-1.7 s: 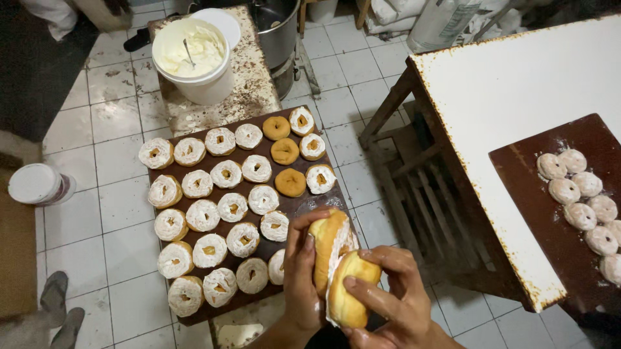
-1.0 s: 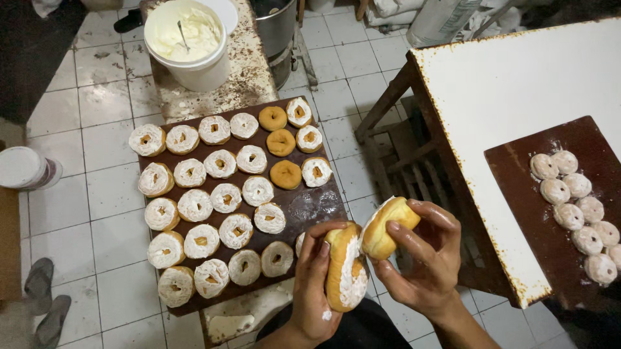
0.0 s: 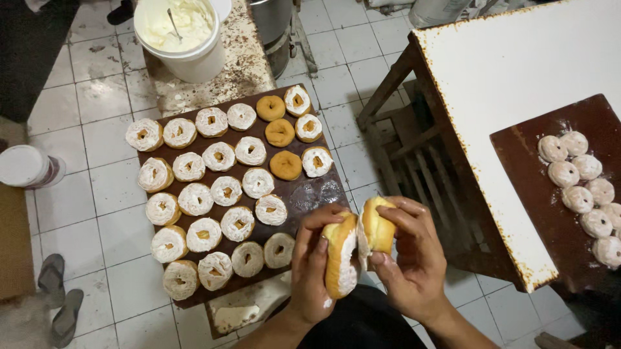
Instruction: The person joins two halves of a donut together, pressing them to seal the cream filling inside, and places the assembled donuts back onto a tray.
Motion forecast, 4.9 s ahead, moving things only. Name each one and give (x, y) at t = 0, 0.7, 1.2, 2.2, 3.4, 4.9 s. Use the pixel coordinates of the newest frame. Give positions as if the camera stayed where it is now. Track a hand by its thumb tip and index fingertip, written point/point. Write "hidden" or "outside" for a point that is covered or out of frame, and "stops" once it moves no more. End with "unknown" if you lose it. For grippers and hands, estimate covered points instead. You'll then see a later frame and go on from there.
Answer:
large cream-topped donut: (341, 255) (333, 258) (333, 237) (320, 246) (319, 263) (343, 256)
small cream-topped donut: (376, 231) (368, 256) (347, 269) (339, 290) (353, 257) (379, 263)
left hand: (322, 238)/(339, 220) (316, 243)/(338, 228) (326, 243)/(341, 231) (292, 232)/(316, 222) (305, 245)/(318, 234) (337, 246)/(343, 229)
right hand: (371, 260)/(379, 218) (363, 281)/(369, 240) (346, 294)/(351, 255) (344, 314)/(342, 277) (346, 273)/(356, 234) (381, 290)/(387, 246)

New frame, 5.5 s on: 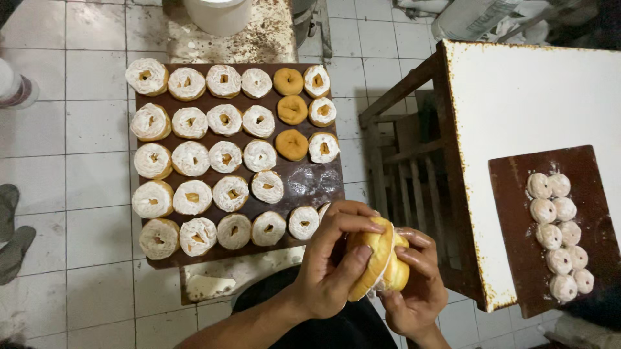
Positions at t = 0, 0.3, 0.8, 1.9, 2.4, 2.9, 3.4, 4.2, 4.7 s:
large cream-topped donut: (369, 257) (368, 264) (364, 253) (268, 261) (277, 272) (344, 183) (330, 185) stops
small cream-topped donut: (395, 264) (395, 258) (413, 282) (335, 203) (301, 188) stops
golden ring donut: (291, 144) (291, 144) (291, 144) (291, 144) (291, 144) (291, 144) (304, 132) (286, 168) (258, 210)
thickly frosted donut: (323, 147) (323, 147) (323, 147) (323, 147) (323, 147) (323, 147) (323, 147) (344, 147) (352, 195)
left hand: (364, 249)/(372, 230) (367, 266)/(374, 242) (366, 248)/(368, 227) (228, 244)/(265, 229) (244, 256)/(260, 246) (335, 172)/(326, 170) (304, 138)/(300, 127) (279, 157)/(279, 153) (217, 207)/(253, 184)
right hand: (386, 287)/(400, 250) (386, 285)/(398, 246) (417, 303)/(421, 257) (354, 182)/(336, 189) (329, 176)/(322, 174) (372, 168)/(357, 169) (353, 168)/(355, 153) (351, 152)/(354, 136) (389, 195)/(360, 159)

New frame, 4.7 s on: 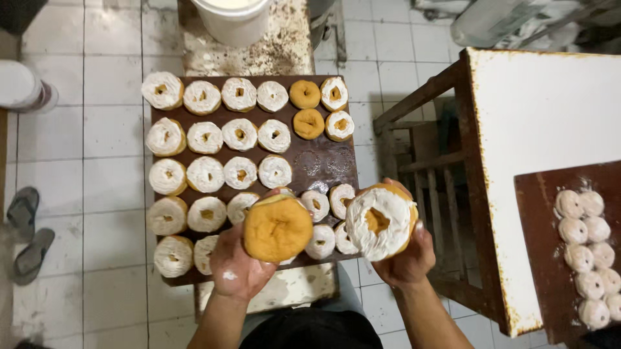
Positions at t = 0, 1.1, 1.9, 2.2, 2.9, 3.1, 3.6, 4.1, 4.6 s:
golden ring donut: (278, 228) (279, 299) (273, 293) (267, 291) (272, 314) (273, 313) (265, 300) (254, 309) (237, 305)
thickly frosted donut: (381, 222) (326, 330) (312, 342) (311, 331) (353, 321) (349, 327) (279, 319) (259, 320) outside
left hand: (239, 227)/(274, 202) outside/(244, 288) outside/(220, 282) (186, 342)/(213, 279) outside/(232, 293) outside/(233, 292) outside/(229, 281) outside/(218, 290) outside/(201, 294)
right hand: (422, 225)/(388, 181) outside outside outside outside/(344, 261) (390, 339)/(328, 268) outside/(274, 296) outside/(253, 321) outside

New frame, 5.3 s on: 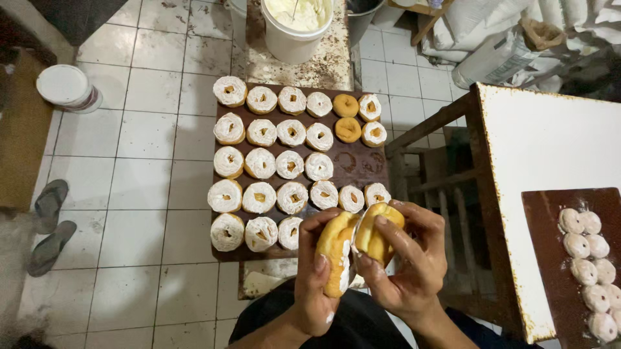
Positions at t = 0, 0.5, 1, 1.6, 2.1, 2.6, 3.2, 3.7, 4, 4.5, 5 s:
golden ring donut: (337, 254) (337, 254) (333, 254) (343, 244) (339, 248) (334, 228) (347, 263) (353, 263) (349, 265) (334, 250) (345, 237)
thickly frosted donut: (376, 234) (373, 236) (369, 230) (375, 249) (368, 267) (348, 268) (378, 266) (380, 256) (377, 274) (362, 262) (350, 285)
left hand: (324, 260)/(334, 215) (323, 258)/(335, 214) (312, 239)/(334, 209) (337, 256)/(337, 208) (325, 245)/(344, 215) (318, 247)/(332, 214) (338, 266)/(347, 227) (353, 276)/(347, 231) (342, 270)/(344, 232) (332, 256)/(335, 226) (322, 232)/(335, 219)
right hand: (366, 248)/(383, 217) (364, 266)/(396, 231) (359, 282)/(382, 239) (375, 283)/(379, 256) (353, 310)/(376, 268) (342, 301)/(362, 271) (371, 288)/(380, 263) (376, 282)/(384, 260) (367, 303)/(383, 279) (360, 286)/(373, 266) (338, 318)/(356, 299)

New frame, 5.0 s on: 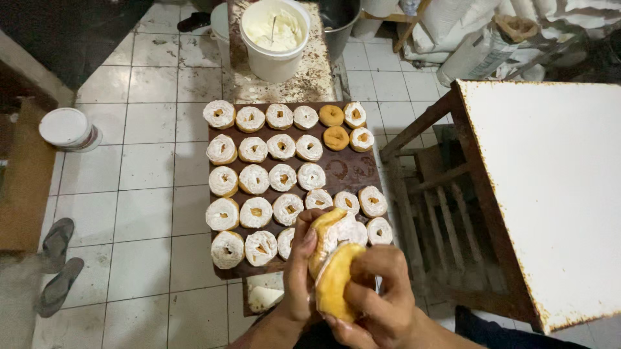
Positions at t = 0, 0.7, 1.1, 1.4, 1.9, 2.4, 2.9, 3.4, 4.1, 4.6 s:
golden ring donut: (336, 236) (324, 245) (330, 225) (354, 213) (419, 192) (437, 191) (393, 268) (354, 329) (380, 214) (354, 230)
thickly frosted donut: (340, 279) (345, 249) (354, 226) (362, 225) (441, 181) (465, 197) (423, 279) (388, 286) (401, 239) (405, 185)
left hand: (311, 233)/(325, 220) (310, 233)/(326, 222) (331, 234)/(318, 214) (353, 220)/(340, 203) (416, 193)/(405, 185) (428, 190)/(419, 188) (373, 257)/(377, 240) (347, 315)/(351, 281) (370, 220)/(370, 214) (325, 220)/(341, 216)
right hand: (331, 312)/(346, 292) (358, 275)/(350, 245) (346, 234)/(352, 213) (364, 229)/(360, 214) (442, 202)/(440, 177) (461, 218)/(464, 190) (408, 299)/(418, 257) (385, 309)/(395, 267) (403, 261)/(404, 237) (418, 170)/(401, 178)

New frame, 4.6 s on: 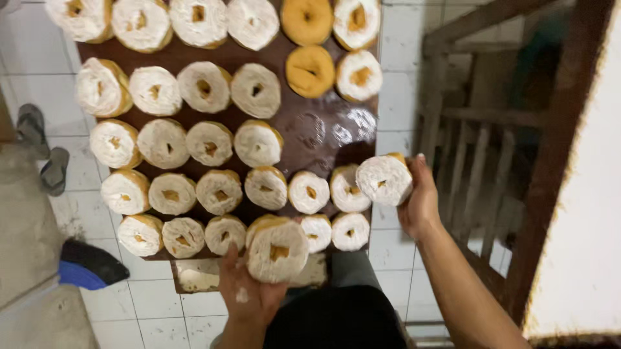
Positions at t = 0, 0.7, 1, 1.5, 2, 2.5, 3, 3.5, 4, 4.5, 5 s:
golden ring donut: (277, 249) (332, 167) (365, 116) (345, 127) stops
thickly frosted donut: (384, 179) (306, 134) stops
golden ring donut: (310, 71) (310, 71) (310, 71) (314, 71) (286, 130) (276, 260) outside outside outside outside outside
white frosted donut: (359, 76) (359, 76) (359, 76) (359, 76) (391, 93) (428, 316) outside outside outside outside outside
left hand: (229, 240)/(267, 220) (306, 170)/(318, 156) (327, 124)/(318, 114) (312, 69)/(295, 55) (269, 126)/(278, 106) (212, 283)/(289, 219) outside outside outside outside outside
right hand: (420, 151)/(391, 151) (384, 137)/(363, 140) (398, 122)/(382, 122) (372, 109)/(387, 67) (392, 114)/(412, 78) (491, 338)/(444, 246) outside outside outside outside outside

